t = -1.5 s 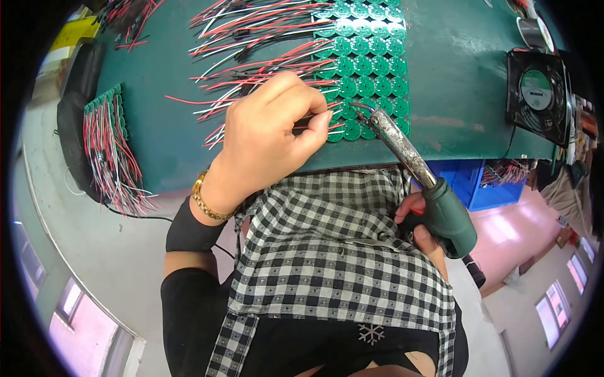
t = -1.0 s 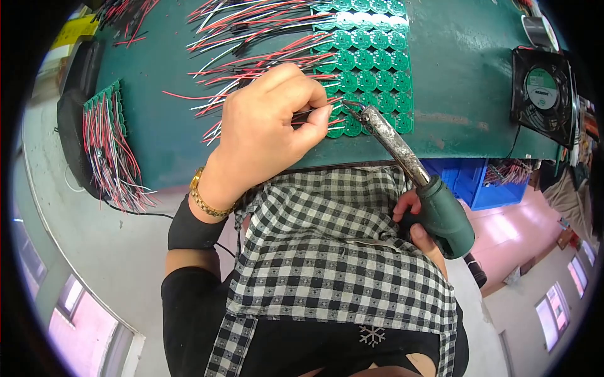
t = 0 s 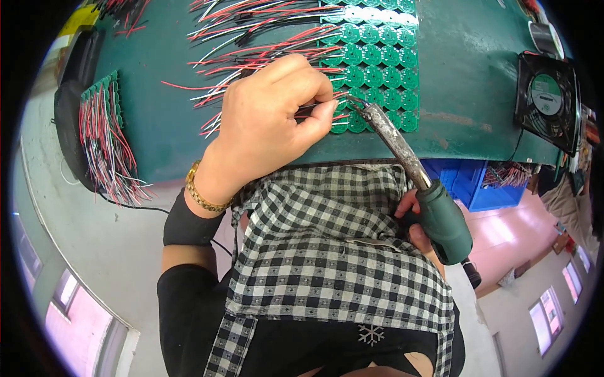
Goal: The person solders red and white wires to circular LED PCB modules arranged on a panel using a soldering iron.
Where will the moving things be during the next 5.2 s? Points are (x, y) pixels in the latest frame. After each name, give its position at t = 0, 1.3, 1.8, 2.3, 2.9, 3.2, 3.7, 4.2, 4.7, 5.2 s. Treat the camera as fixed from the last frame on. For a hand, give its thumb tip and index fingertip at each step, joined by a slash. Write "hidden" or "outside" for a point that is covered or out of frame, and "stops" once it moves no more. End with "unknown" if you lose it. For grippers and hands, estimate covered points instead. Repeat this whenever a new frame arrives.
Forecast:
green soldering gun: (430, 193) (494, 190) (512, 208) (516, 203) (470, 192) (454, 206) (439, 208) (448, 203) (493, 197) (507, 190)
thin black wire: hidden hidden hidden hidden (322, 6) (316, 141) (318, 143) (330, 135) (337, 126) (342, 128)
left hand: (319, 99)/(317, 100) (290, 65)/(290, 58) unknown
right hand: (402, 225)/(405, 205) (457, 229)/(464, 185) (472, 266)/(475, 205) (482, 262)/(476, 207) (442, 231)/(440, 197) (439, 252)/(431, 198) (420, 245)/(416, 229) (428, 243)/(424, 217) (468, 239)/(454, 194) (479, 227)/(478, 185)

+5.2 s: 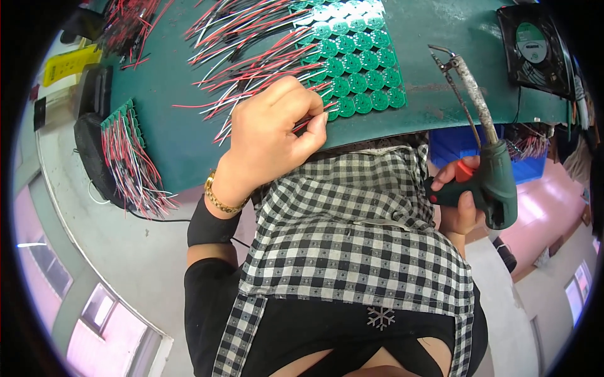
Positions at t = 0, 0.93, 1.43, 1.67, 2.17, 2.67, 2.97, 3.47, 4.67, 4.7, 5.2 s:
green soldering gun: (494, 155) (480, 137) (490, 67) (500, 38) hidden hidden (540, 27) (488, 11) (458, 22) stops
left hand: (316, 117)/(311, 116) (218, 118)/(199, 81) (222, 132)/(224, 120) (236, 124)/(235, 107) outside outside outside outside outside outside outside
right hand: (465, 196)/(465, 154) (461, 178)/(457, 145) (478, 110)/(461, 76) (493, 85)/(474, 51) unknown

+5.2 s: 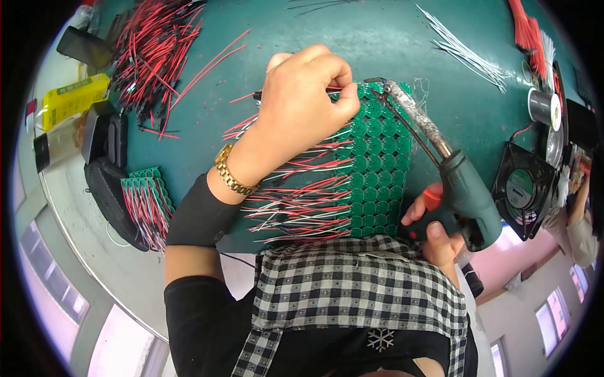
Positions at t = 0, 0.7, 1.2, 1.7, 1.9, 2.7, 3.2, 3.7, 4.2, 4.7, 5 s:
green soldering gun: (454, 164) (440, 168) (471, 165) (449, 161) (439, 165) (431, 167) (436, 171) (450, 162) (451, 175) (450, 163) (443, 158)
red and black connector wire: hidden hidden hidden hidden hidden hidden hidden hidden hidden outside (278, 47)
left hand: (346, 86)/(341, 85) (349, 87)/(342, 88) (348, 84)/(341, 85) (346, 94)/(345, 90) (349, 88)/(349, 86) (348, 87)/(345, 83) (352, 90)/(348, 90) (342, 90)/(341, 86) (207, 28)/(200, 32) (145, 10)/(159, 4) (273, 20)/(283, 18)
right hand: (432, 227)/(430, 181) (415, 221)/(414, 207) (440, 226)/(447, 178) (422, 223)/(427, 175) (415, 223)/(420, 184) (410, 222)/(413, 186) (413, 219)/(410, 203) (424, 222)/(427, 175) (426, 229)/(433, 186) (426, 219)/(429, 177) (417, 211)/(423, 172)

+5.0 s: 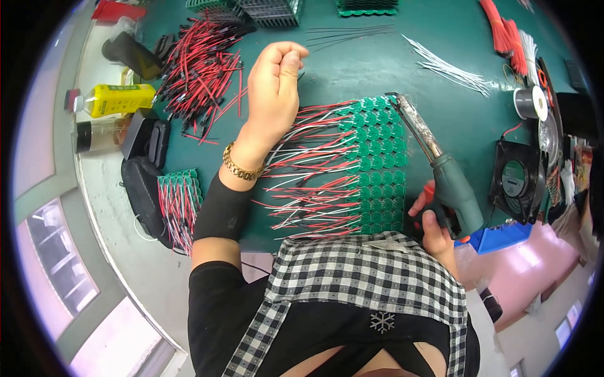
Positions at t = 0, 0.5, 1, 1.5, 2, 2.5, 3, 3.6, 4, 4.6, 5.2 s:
green soldering gun: (443, 165) (438, 160) (437, 158) (437, 170) (434, 173) (432, 175) (429, 173) (431, 175) (448, 176) (462, 157) (448, 153)
red and black connector wire: (300, 75) (305, 78) (310, 108) (311, 110) (313, 111) (331, 116) (333, 116) (324, 117) (323, 117) (327, 118) (329, 119)
left hand: (295, 54)/(303, 51) (314, 67)/(321, 59) (351, 117)/(365, 113) (341, 109)/(352, 105) (349, 110)/(350, 109) (349, 105)/(363, 64) (361, 111)/(343, 59) (350, 113)/(357, 40) (352, 113)/(367, 46) (349, 114)/(366, 96) (345, 116)/(341, 110)
right hand: (422, 214)/(427, 179) (419, 208)/(425, 181) (420, 210)/(424, 176) (413, 227)/(420, 186) (415, 229)/(420, 190) (413, 232)/(418, 193) (413, 228)/(417, 199) (414, 221)/(412, 212) (419, 225)/(426, 205) (446, 209)/(442, 178) (431, 205)/(432, 175)

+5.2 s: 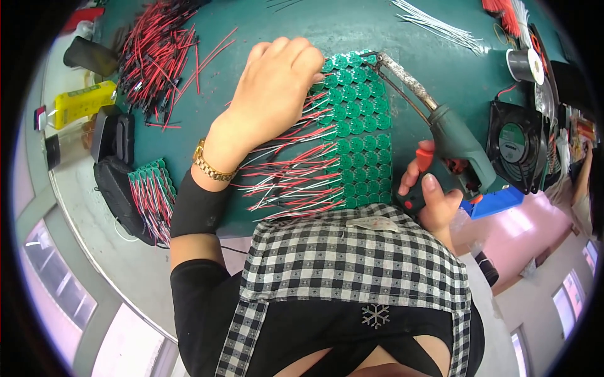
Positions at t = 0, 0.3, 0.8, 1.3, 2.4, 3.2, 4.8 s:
green soldering gun: (441, 117) (419, 128) (419, 135) (438, 134) (442, 135) (424, 128) (420, 151)
red and black connector wire: (302, 85) (304, 85) (311, 83) (307, 82) (281, 82) hidden hidden
red and black connector wire: hidden hidden hidden hidden (212, 64) (297, 91) (308, 99)
left hand: (318, 80)/(312, 73) (323, 79)/(321, 77) (327, 78)/(323, 77) (327, 79)/(325, 77) (213, 66)/(210, 63) (311, 86)/(309, 84) (320, 93)/(315, 94)
right hand: (423, 175)/(423, 140) (408, 185)/(410, 147) (403, 191)/(404, 171) (414, 192)/(419, 155) (418, 188)/(423, 155) (407, 185)/(408, 150) (402, 202)/(402, 186)

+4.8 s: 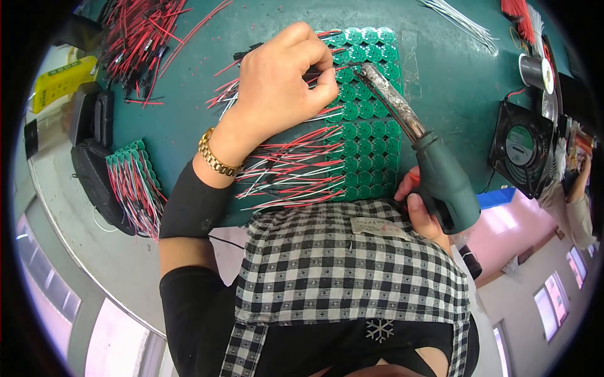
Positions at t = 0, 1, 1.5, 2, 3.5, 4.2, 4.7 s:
green soldering gun: (428, 145) (447, 144) (431, 147) (455, 147) (413, 135) (404, 144) (426, 158)
red and black connector wire: hidden hidden hidden hidden (292, 62) (298, 82) (306, 86)
left hand: (326, 70)/(320, 70) (330, 69)/(326, 69) (332, 74)/(327, 72) (337, 71)/(332, 70) (301, 66)/(300, 61) (314, 80)/(308, 79) (320, 82)/(315, 82)
right hand: (403, 197)/(404, 180) (415, 199)/(422, 156) (407, 205)/(411, 172) (419, 199)/(428, 159) (393, 185)/(401, 159) (386, 194)/(387, 185) (393, 202)/(403, 177)

